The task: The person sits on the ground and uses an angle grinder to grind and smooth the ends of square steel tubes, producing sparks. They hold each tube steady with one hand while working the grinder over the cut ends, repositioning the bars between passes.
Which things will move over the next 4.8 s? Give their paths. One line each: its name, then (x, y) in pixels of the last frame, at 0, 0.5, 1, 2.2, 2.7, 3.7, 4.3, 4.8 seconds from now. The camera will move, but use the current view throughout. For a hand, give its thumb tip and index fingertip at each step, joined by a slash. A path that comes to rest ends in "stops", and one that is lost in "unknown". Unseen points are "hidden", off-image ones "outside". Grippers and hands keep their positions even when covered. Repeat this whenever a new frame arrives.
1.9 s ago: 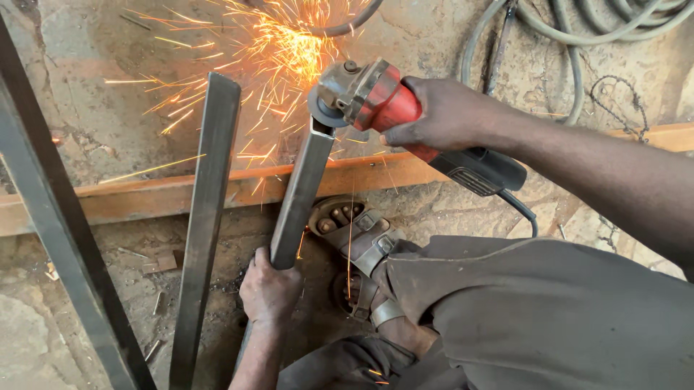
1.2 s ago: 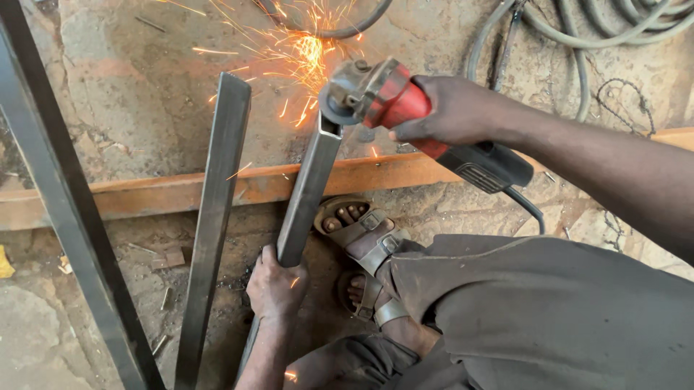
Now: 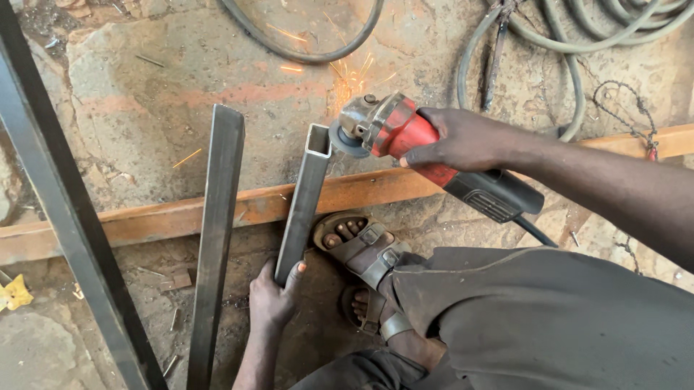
red and black angle grinder: (428, 149) (396, 131) (390, 130) (392, 137) (425, 187) (440, 192) (429, 195) (459, 163)
square steel tube: (290, 265) (290, 269) (290, 269) (288, 267) (292, 268) (304, 273) (309, 271) (309, 270)
left hand: (304, 264)/(285, 272) (307, 262)/(282, 275) (307, 262)/(281, 276) (305, 263)/(280, 275) (314, 266)/(280, 274) (323, 269)/(289, 268) stops
right hand: (405, 164)/(406, 138) (379, 160)/(391, 122) (381, 164)/(388, 124) (380, 169)/(387, 131) (416, 210)/(417, 177) (435, 223)/(442, 182) (416, 223)/(423, 172) (440, 178)/(452, 143)

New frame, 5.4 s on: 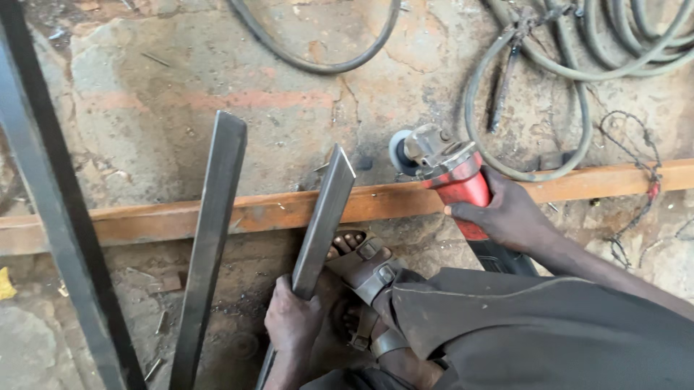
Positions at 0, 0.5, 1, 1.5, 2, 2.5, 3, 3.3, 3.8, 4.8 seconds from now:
red and black angle grinder: (464, 195) (455, 196) (450, 196) (462, 177) (481, 144) (448, 104) (496, 170) (490, 173) (450, 174) (413, 182)
square steel tube: (304, 284) (301, 284) (294, 282) (288, 279) (17, 171) (124, 227) outside outside stops
square steel tube: (206, 258) (206, 258) (206, 258) (206, 258) (206, 258) (206, 258) (206, 258) (206, 258) (222, 276) (285, 295)
left hand: (313, 293)/(290, 278) (312, 290)/(290, 280) (309, 292)/(288, 275) (286, 307)/(260, 288) (64, 251)/outside (142, 228)/(151, 232) outside (25, 195)/outside (244, 276)/(217, 280) (294, 303)/(271, 300)
right hand: (448, 211)/(456, 179) (440, 213)/(452, 184) (437, 212)/(442, 186) (451, 188)/(447, 162) (463, 145)/(464, 130) (409, 106)/(410, 90) (490, 173)/(490, 157) (483, 178)/(484, 162) (439, 188)/(438, 156) (401, 214)/(414, 155)

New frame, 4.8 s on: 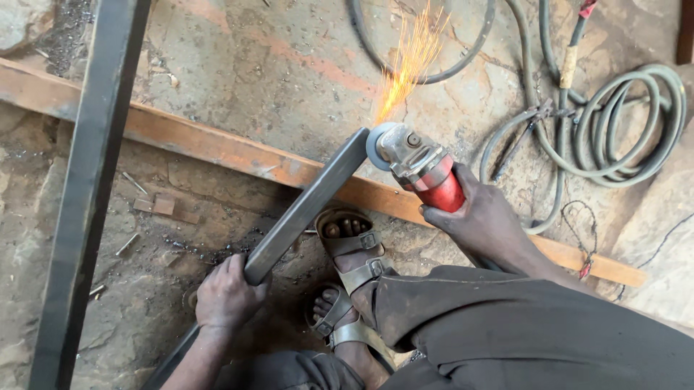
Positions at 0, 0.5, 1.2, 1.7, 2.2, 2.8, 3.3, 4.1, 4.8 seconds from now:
red and black angle grinder: (440, 191) (453, 185) (512, 178) (560, 173) (500, 170) (490, 171) (495, 165) (491, 161) (487, 159)
left hand: (266, 274)/(245, 263) (271, 265)/(251, 249) (280, 263)/(255, 244) (282, 274)/(257, 258) (276, 282)/(252, 265) stops
right hand: (423, 213)/(445, 171) (438, 206)/(458, 176) (617, 298)/(587, 275) (546, 150)/(526, 167) (483, 148)/(478, 167) (469, 147)/(465, 164) (476, 147)/(468, 164) (464, 147)/(467, 159) (461, 151)/(464, 156)

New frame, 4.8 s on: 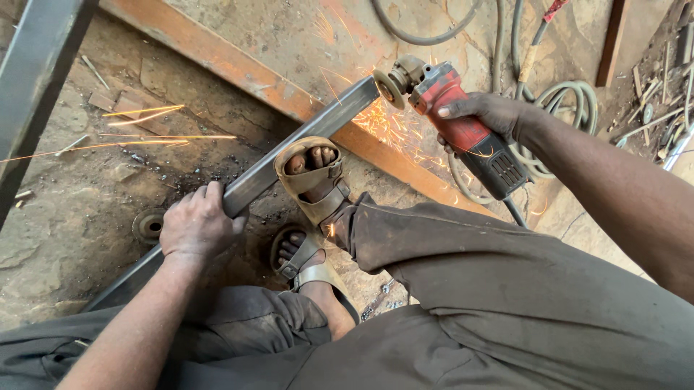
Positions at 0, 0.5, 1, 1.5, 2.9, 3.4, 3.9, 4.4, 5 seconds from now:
red and black angle grinder: (460, 125) (463, 117) (464, 114) (465, 109) (467, 110) (466, 115) (465, 121) (475, 126) (468, 124)
right hand: (441, 112)/(439, 123) (440, 107)/(439, 117) (440, 102)/(440, 114) (443, 98)/(439, 105) (446, 105)/(444, 106) (448, 110)/(445, 110) (447, 116)/(443, 117) (451, 114)/(446, 127) (446, 111)/(437, 122)

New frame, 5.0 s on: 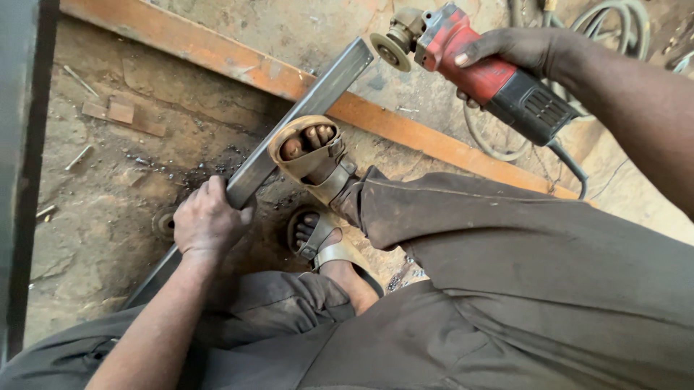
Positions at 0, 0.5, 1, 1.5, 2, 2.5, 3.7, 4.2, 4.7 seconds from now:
red and black angle grinder: (483, 74) (473, 76) (472, 69) (475, 65) (474, 59) (473, 64) (472, 69) (474, 76) (481, 70)
right hand: (454, 63)/(447, 76) (436, 66)/(434, 72) (435, 64)/(427, 54) (436, 60)/(418, 46) (429, 59)/(436, 65) (430, 62)/(433, 65) (432, 69)/(430, 68) (436, 75)/(438, 78) (444, 64)/(436, 68)

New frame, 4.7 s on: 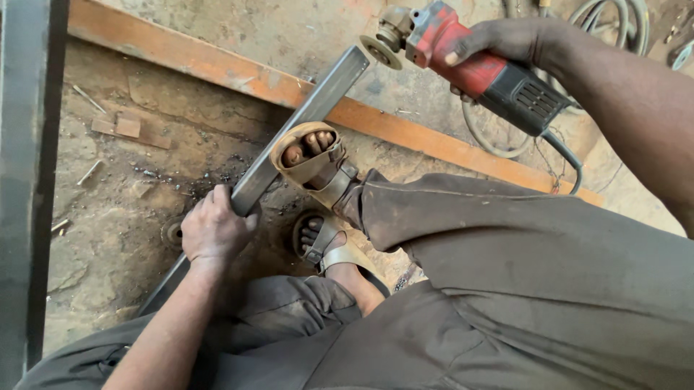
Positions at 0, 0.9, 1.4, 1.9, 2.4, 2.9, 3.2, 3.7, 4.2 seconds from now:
red and black angle grinder: (477, 69) (465, 56) (464, 57) (468, 60) (473, 68) (487, 67) (475, 66) (467, 64) (465, 63)
right hand: (440, 65)/(433, 69) (428, 59)/(434, 70) (433, 58)/(437, 64) (435, 62)/(439, 66) (436, 72)/(439, 73) (450, 62)/(451, 72) (434, 62)/(438, 70) (427, 65)/(428, 70) (427, 63)/(431, 66)

